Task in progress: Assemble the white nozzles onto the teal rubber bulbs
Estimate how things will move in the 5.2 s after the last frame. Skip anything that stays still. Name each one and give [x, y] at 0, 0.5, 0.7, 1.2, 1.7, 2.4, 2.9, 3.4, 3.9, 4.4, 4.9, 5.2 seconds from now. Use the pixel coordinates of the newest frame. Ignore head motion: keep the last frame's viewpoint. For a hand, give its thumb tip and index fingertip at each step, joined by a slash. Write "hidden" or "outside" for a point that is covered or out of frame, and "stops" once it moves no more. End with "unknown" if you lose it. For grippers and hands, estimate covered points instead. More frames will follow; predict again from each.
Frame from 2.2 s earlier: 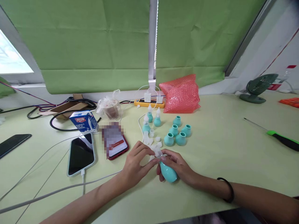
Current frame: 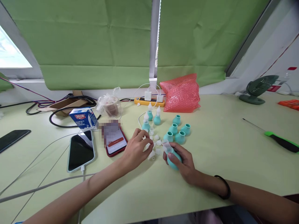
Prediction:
teal rubber bulb: [173, 159] [167, 168] [168, 174] [168, 187] [174, 137] [163, 127] stops
teal rubber bulb: [146, 127] [146, 127] [146, 127] [146, 127] [146, 127] [147, 119] [148, 164] [167, 168] [170, 171] [170, 169] stops
white nozzle tip: [146, 117] [146, 117] [146, 117] [146, 117] [146, 117] [143, 114] [141, 137] [155, 147] [156, 149] hidden hidden hidden
clear plastic nozzle collar: [167, 147] [161, 148] [158, 148] [153, 149] hidden hidden hidden hidden hidden hidden hidden hidden
clear plastic nozzle collar: hidden hidden hidden hidden hidden hidden [146, 149] [162, 156] [161, 157] [162, 155] [163, 153] [163, 152]
left hand: [153, 143]/[154, 145] [160, 149]/[156, 156] [164, 161]/[152, 177] [159, 147]/[154, 145] [153, 130]/[152, 124] [146, 118]/[145, 113] [147, 139]/[147, 136] [163, 152]/[161, 148] [157, 145]/[162, 145] [153, 142]/[159, 136] [162, 153]/[165, 150] [156, 155]/[161, 153]
right hand: [168, 154]/[165, 151] [158, 171]/[158, 169] [158, 181]/[158, 180] [161, 200]/[156, 188] [168, 143]/[165, 136] [163, 121]/[162, 118] [163, 196]/[160, 194] [182, 162]/[172, 153] [163, 153]/[164, 169] [166, 152]/[164, 162] [166, 149]/[161, 158] [166, 150]/[164, 158]

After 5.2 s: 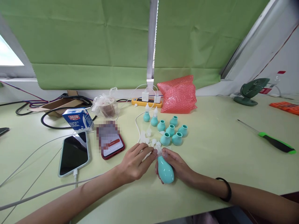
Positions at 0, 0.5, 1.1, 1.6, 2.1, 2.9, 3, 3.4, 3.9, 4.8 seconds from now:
teal rubber bulb: [165, 170] [166, 172] [168, 174] [168, 170] [168, 171] [166, 173] [167, 172] [171, 172] [170, 177] [170, 187]
clear plastic nozzle collar: [160, 154] [160, 155] [161, 156] [161, 153] [160, 154] [159, 156] [158, 156] [160, 157] [158, 168] [148, 151]
left hand: [153, 157]/[158, 155] [159, 156]/[158, 152] [157, 155]/[160, 156] [158, 157]/[161, 152] [154, 153]/[161, 153] [153, 159]/[157, 162] [154, 161]/[156, 163] [150, 144]/[150, 147] [150, 145]/[153, 144] [152, 144]/[143, 160]
right hand: [163, 152]/[161, 160] [162, 154]/[164, 161] [163, 157]/[165, 162] [164, 153]/[166, 161] [163, 152]/[166, 160] [161, 157]/[163, 162] [162, 157]/[162, 163] [166, 157]/[165, 163] [161, 169]/[159, 172] [166, 199]/[165, 194]

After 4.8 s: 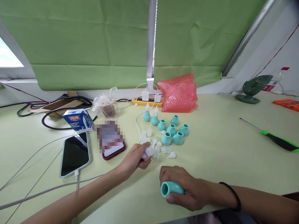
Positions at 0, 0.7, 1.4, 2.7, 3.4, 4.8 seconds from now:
teal rubber bulb: [171, 189] [167, 181] [171, 158] hidden [186, 125] [186, 125]
teal rubber bulb: [155, 121] [155, 121] [155, 121] [155, 121] [158, 183] [151, 177]
white nozzle tip: [156, 111] [156, 111] [156, 111] [155, 111] [166, 154] hidden
clear plastic nozzle collar: hidden hidden hidden hidden [163, 164] [154, 159]
left hand: [152, 145]/[144, 161] [145, 136]/[144, 135] [146, 143]/[149, 142] [164, 183]/[164, 180] [164, 163]/[168, 163] [152, 153]/[157, 168]
right hand: [167, 201]/[166, 195] [161, 187]/[162, 183] [171, 158]/[169, 152] [153, 114]/[157, 110] [166, 158]/[159, 158] [157, 162]/[156, 161]

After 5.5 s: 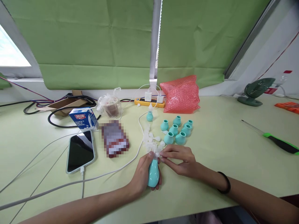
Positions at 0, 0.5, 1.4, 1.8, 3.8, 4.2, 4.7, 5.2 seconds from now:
teal rubber bulb: [154, 174] [154, 175] [154, 173] [154, 174] [152, 166] [152, 167] [153, 168] [163, 176]
clear plastic nozzle collar: [156, 155] [157, 157] [157, 155] [156, 156] [152, 150] [152, 150] [155, 152] [163, 163]
left hand: [153, 151]/[158, 162] [156, 155]/[158, 165] [155, 152]/[158, 163] [153, 152]/[158, 163] [157, 154]/[157, 162] [157, 155]/[158, 162] [160, 157]/[160, 163] [169, 179]/[170, 181]
right hand: [163, 158]/[160, 157] [163, 161]/[161, 162] [165, 157]/[163, 158] [164, 153]/[165, 155] [170, 175]/[168, 180] [165, 155]/[164, 158] [166, 143]/[164, 143] [164, 163]/[172, 172]

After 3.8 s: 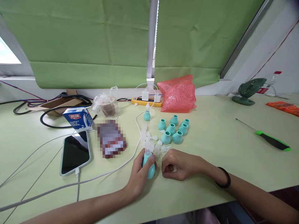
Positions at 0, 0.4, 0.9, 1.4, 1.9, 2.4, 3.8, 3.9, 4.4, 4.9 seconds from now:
teal rubber bulb: [149, 166] [149, 167] [150, 168] [160, 175] [163, 182] [143, 148] [152, 127] stops
teal rubber bulb: [147, 116] [147, 116] [147, 116] [147, 116] [147, 116] [147, 116] hidden hidden [167, 140] [168, 156]
white nozzle tip: [148, 107] [148, 107] [148, 107] [148, 107] [148, 107] [148, 107] hidden hidden [162, 117] [159, 136]
clear plastic nozzle collar: [149, 150] [149, 150] [152, 152] [160, 163] [170, 177] [167, 164] hidden hidden hidden hidden
left hand: [154, 154]/[154, 162] [154, 155]/[155, 162] [157, 157]/[157, 163] [166, 179]/[167, 180] [172, 191]/[169, 190] [151, 145]/[150, 144] [151, 110]/[150, 101] [150, 110]/[150, 103] [166, 119]/[165, 116] [160, 134]/[163, 133]
right hand: [167, 174]/[165, 179] [162, 155]/[161, 158] [163, 142]/[161, 143] [161, 162]/[169, 171] [158, 158]/[170, 170] [159, 164]/[166, 168] [159, 146]/[157, 139] [160, 145]/[157, 140] [179, 156]/[174, 139] [162, 145]/[162, 155]

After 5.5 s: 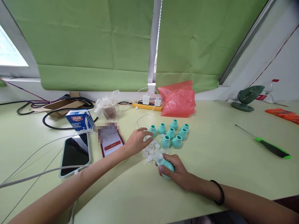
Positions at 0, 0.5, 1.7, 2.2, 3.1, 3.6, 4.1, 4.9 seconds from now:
teal rubber bulb: [166, 167] [167, 161] [167, 155] [166, 156] [165, 157] [166, 157] [168, 154] [168, 153]
left hand: [152, 137]/[155, 136] [159, 156]/[162, 158] [154, 148]/[152, 151] [158, 143]/[154, 148] [148, 150]/[147, 155] [148, 151]/[149, 154] [158, 149]/[155, 150] [151, 148]/[153, 154]
right hand: [158, 166]/[162, 172] [160, 164]/[160, 157] [162, 156]/[162, 155] [161, 156]/[161, 154] [159, 158]/[158, 156] [159, 158]/[158, 156] [161, 154]/[161, 153] [161, 153]/[161, 154]

